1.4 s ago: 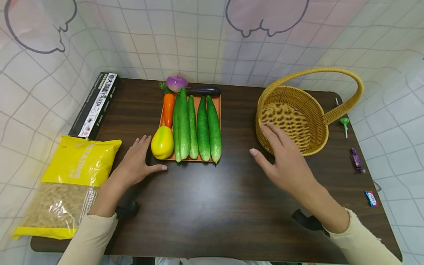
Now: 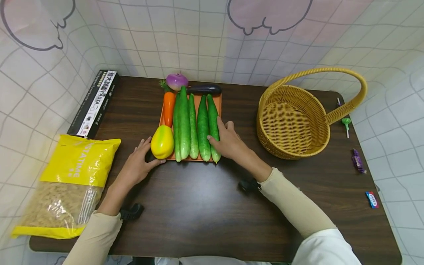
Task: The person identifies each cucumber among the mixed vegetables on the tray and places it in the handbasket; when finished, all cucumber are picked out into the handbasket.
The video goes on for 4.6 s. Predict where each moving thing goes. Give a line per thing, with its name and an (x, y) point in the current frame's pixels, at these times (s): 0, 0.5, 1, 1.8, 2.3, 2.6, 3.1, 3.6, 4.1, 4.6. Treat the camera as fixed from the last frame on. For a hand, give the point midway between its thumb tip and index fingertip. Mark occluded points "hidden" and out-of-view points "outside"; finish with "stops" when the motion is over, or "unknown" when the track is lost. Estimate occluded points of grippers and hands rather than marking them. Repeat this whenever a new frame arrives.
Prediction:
green cucumber: (213, 128) (214, 128) (214, 127) (230, 139) (272, 161) (293, 149) (291, 129) (280, 129) (285, 131) (286, 131)
right hand: (212, 126) (212, 125) (213, 124) (230, 135) (270, 155) (291, 144) (287, 123) (276, 124) (279, 121) (254, 129)

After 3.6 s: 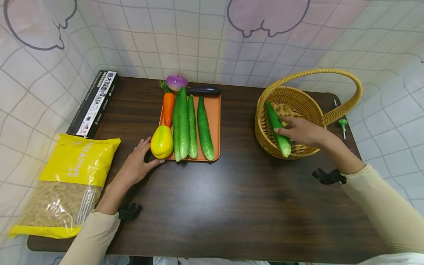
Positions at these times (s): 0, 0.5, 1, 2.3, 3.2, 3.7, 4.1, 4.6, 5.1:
green cucumber: (204, 129) (204, 129) (204, 129) (203, 128) (209, 127) (238, 140) (275, 159) (295, 147) (286, 130)
right hand: (274, 124) (277, 121) (253, 129) (198, 122) (207, 120) (235, 135) (269, 151) (285, 138) (274, 121)

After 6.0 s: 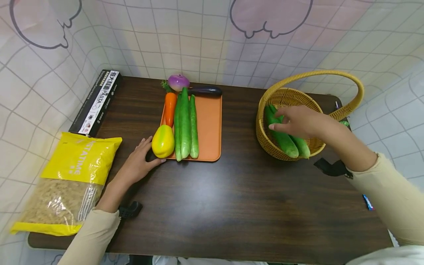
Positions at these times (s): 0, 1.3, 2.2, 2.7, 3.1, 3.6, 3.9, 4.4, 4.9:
green cucumber: (185, 123) (184, 122) (186, 124) (195, 124) (215, 139) (257, 159) (287, 154) (311, 130) (304, 125)
right hand: (267, 124) (181, 116) (184, 117) (195, 117) (215, 132) (257, 153) (284, 148) (302, 124) (293, 121)

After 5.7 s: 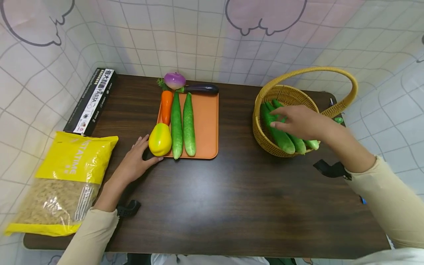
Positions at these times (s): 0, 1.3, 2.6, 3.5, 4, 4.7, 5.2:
green cucumber: (189, 126) (189, 124) (202, 131) (274, 157) (312, 129) (310, 122) (311, 124)
right hand: (267, 120) (187, 117) (199, 125) (269, 149) (303, 123) (298, 113) (277, 118)

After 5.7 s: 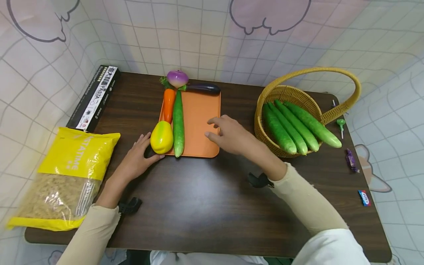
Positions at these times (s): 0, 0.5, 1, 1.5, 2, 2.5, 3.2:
green cucumber: (178, 124) (178, 124) (181, 124) (182, 124) (187, 129) (205, 143) (277, 158)
right hand: (207, 128) (180, 117) (178, 118) (180, 119) (184, 123) (202, 136) (270, 149)

